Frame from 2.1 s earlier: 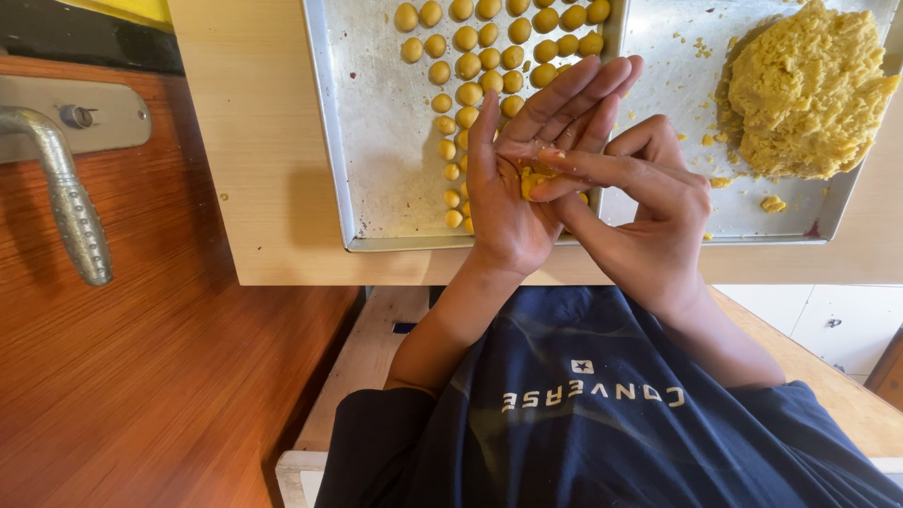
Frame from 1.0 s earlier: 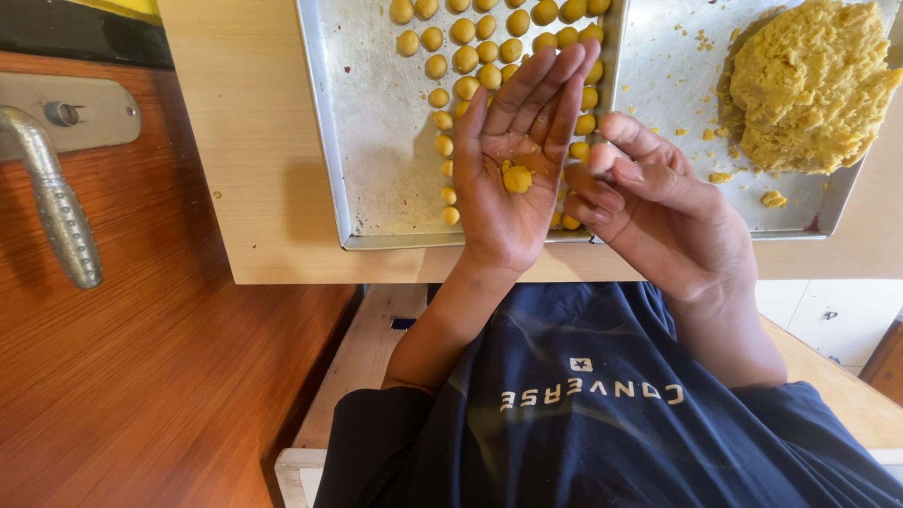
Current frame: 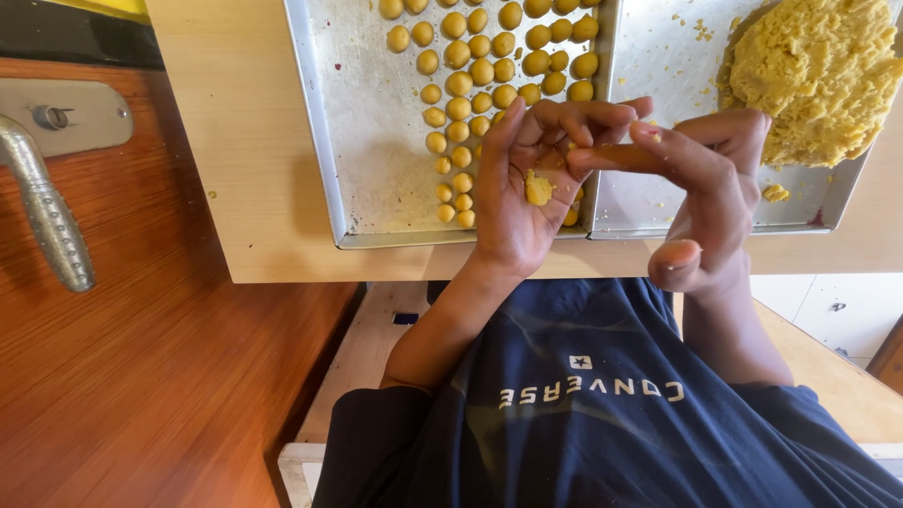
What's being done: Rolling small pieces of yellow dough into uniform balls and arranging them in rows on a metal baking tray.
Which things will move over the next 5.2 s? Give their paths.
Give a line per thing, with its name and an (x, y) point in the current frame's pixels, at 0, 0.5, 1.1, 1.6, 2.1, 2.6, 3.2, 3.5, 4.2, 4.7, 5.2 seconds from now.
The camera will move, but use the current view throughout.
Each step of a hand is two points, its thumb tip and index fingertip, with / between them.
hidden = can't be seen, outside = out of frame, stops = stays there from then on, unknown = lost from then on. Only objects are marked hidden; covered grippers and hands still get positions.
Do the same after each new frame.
small yellow dough piece: (538, 188) (540, 188) (536, 190) (538, 188) (508, 171) (514, 169) (522, 170) (521, 169) (520, 167) (519, 170) (512, 176)
yellow dough scrap: (775, 193) (775, 193) (775, 193) (775, 193) (775, 193) (775, 193) (787, 187) (768, 172) (739, 153) (726, 157) (700, 116)
left hand: (517, 104)/(583, 150) (522, 102)/(588, 153) (504, 103)/(610, 94) (502, 104)/(614, 62) (455, 94)/(541, 49) (468, 94)/(544, 53) (477, 93)/(554, 54) (475, 95)/(551, 57) (474, 94)/(549, 57) (473, 97)/(549, 65) (464, 103)/(542, 73)
right hand: (676, 259)/(642, 136) (682, 249)/(635, 126) (601, 166)/(604, 130) (565, 197)/(561, 142) (716, 126)/(726, 114) (738, 204)/(764, 175) (762, 198)/(786, 178) (745, 181)/(754, 180) (714, 176)/(732, 152) (727, 157)/(721, 160) (682, 133)/(698, 112)

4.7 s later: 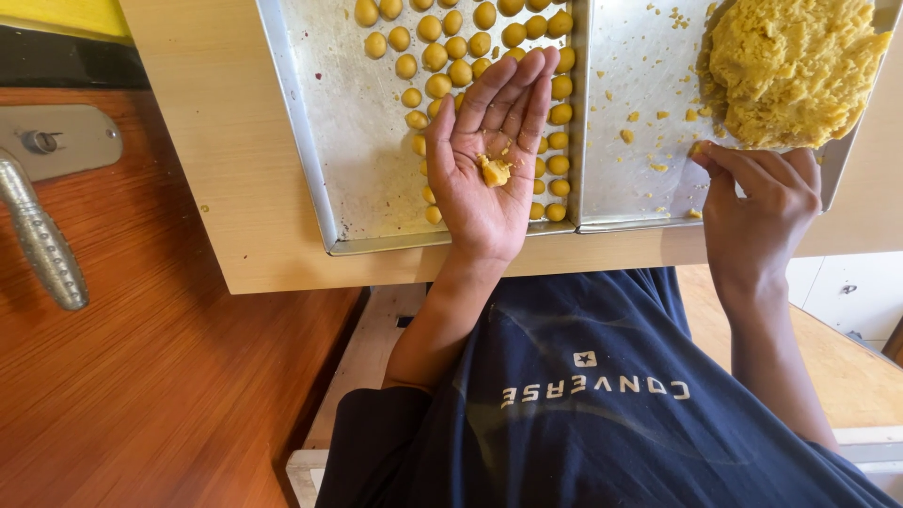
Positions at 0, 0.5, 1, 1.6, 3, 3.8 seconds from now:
small yellow dough piece: (494, 171) (486, 178) (485, 176) (492, 173) (478, 149) (469, 174)
yellow dough scrap: (698, 148) (663, 109) (628, 117) (613, 117) hidden hidden
left hand: (445, 101)/(514, 67) (436, 108)/(507, 75) (438, 106)/(503, 75) (448, 99)/(519, 68) (427, 77)/(492, 28) (394, 92)/(489, 40)
right hand: (710, 146)/(702, 150) (660, 125)/(675, 103) (618, 134)/(640, 106) (627, 109)/(627, 108) (501, 180)/(490, 152) (476, 180)/(469, 183)

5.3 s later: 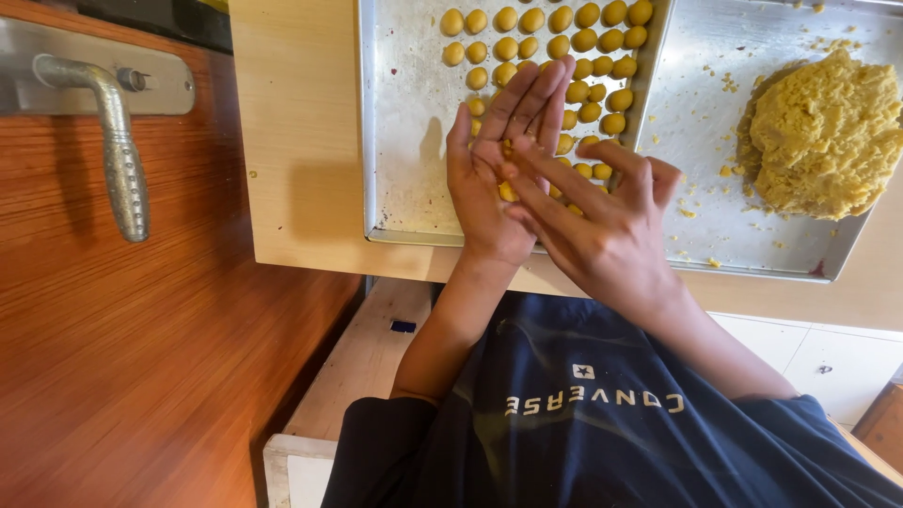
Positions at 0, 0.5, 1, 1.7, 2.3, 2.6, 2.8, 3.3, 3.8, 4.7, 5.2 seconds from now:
small yellow dough piece: (508, 189) (511, 192) (517, 180) (528, 156) (541, 147) (537, 155) (542, 174) (520, 176) (547, 169) (533, 191) (533, 158)
left hand: (467, 105)/(534, 69) (469, 104)/(557, 62) (469, 97)/(558, 56) (467, 101)/(564, 57) (464, 109)/(567, 63) (440, 113)/(553, 53) (462, 106)/(583, 59) (446, 107)/(554, 55) (472, 109)/(587, 67) (484, 106)/(585, 67) (466, 99)/(549, 54)
right hand: (511, 209)/(511, 171) (507, 250)/(505, 159) (543, 276)/(510, 199) (541, 241)/(524, 173) (575, 204)/(533, 153) (597, 205)/(541, 157) (563, 244)/(517, 178) (571, 249)/(519, 193) (591, 223)/(532, 153) (563, 268)/(509, 201) (591, 222)/(528, 156)

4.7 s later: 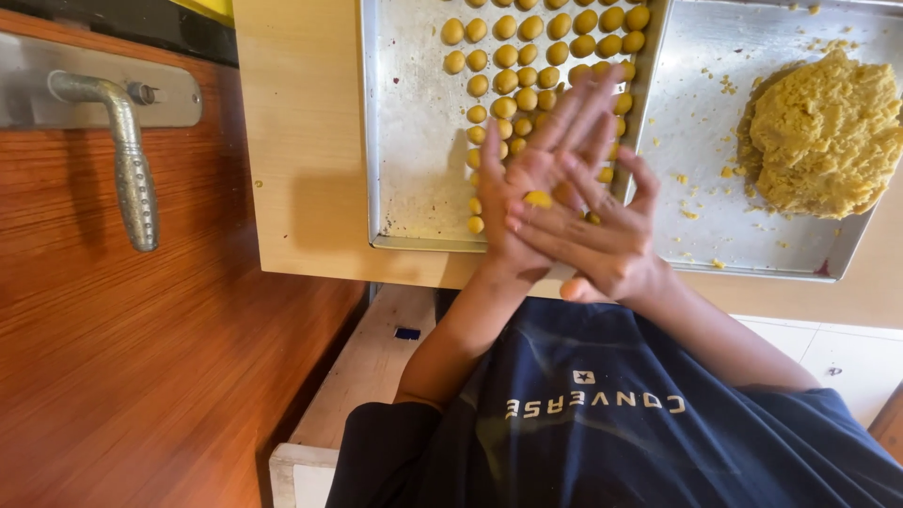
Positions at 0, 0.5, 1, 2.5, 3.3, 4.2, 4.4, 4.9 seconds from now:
small yellow dough piece: (538, 200) (537, 168) (541, 195) (548, 170) (546, 176) (559, 154) stops
left hand: (488, 118)/(587, 78) (471, 111)/(551, 66) (511, 108)/(571, 55) (494, 107)/(558, 55) (508, 98)/(582, 53) (497, 105)/(568, 57) (507, 106)/(583, 62) (507, 113)/(591, 68)
right hand: (569, 276)/(514, 210) (596, 231)/(532, 166) (574, 282)/(522, 205) (589, 222)/(537, 159) (566, 256)/(515, 186) (554, 272)/(519, 187) (587, 239)/(548, 130) (566, 294)/(521, 175)

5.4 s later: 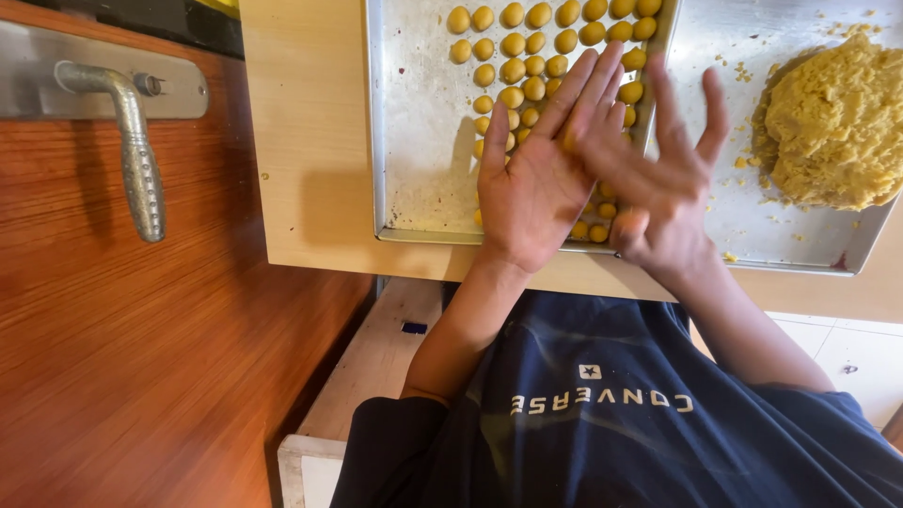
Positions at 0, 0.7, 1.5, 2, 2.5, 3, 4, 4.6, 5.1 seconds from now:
small yellow dough piece: (569, 141) hidden hidden (545, 184) (541, 169) (527, 211) (535, 181) (489, 93) (460, 90)
left hand: (503, 99)/(592, 53) (501, 102)/(599, 61) (492, 99)/(593, 58) (488, 101)/(591, 58) (489, 99)/(586, 55) (480, 93)/(579, 49) (471, 101)/(560, 47) (335, 170)/(385, 84) (325, 167)/(374, 83)
right hand: (619, 237)/(553, 144) (570, 240)/(537, 141) (605, 230)/(545, 158) (605, 265)/(542, 194) (586, 248)/(540, 169) (566, 297)/(520, 223) (530, 192)/(548, 171) (489, 104)/(491, 60) (484, 78)/(459, 80)

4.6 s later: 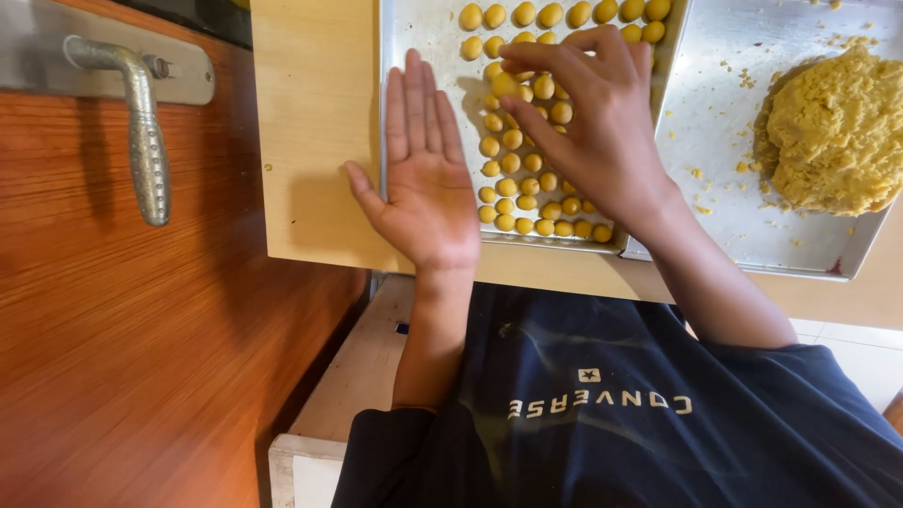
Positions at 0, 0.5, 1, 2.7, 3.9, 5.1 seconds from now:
small yellow dough piece: (504, 86) (472, 84) (472, 79) (475, 94) stops
rough yellow dough lump: hidden hidden hidden hidden (797, 118) (526, 170)
left hand: (344, 160)/(396, 75) (334, 156)/(386, 74) (340, 155)/(393, 75) (352, 145)/(383, 73) (461, 112)/(516, 59) (487, 109)/(537, 74)
right hand: (502, 98)/(506, 53) (496, 73)/(471, 74) (520, 92)/(473, 80) unknown

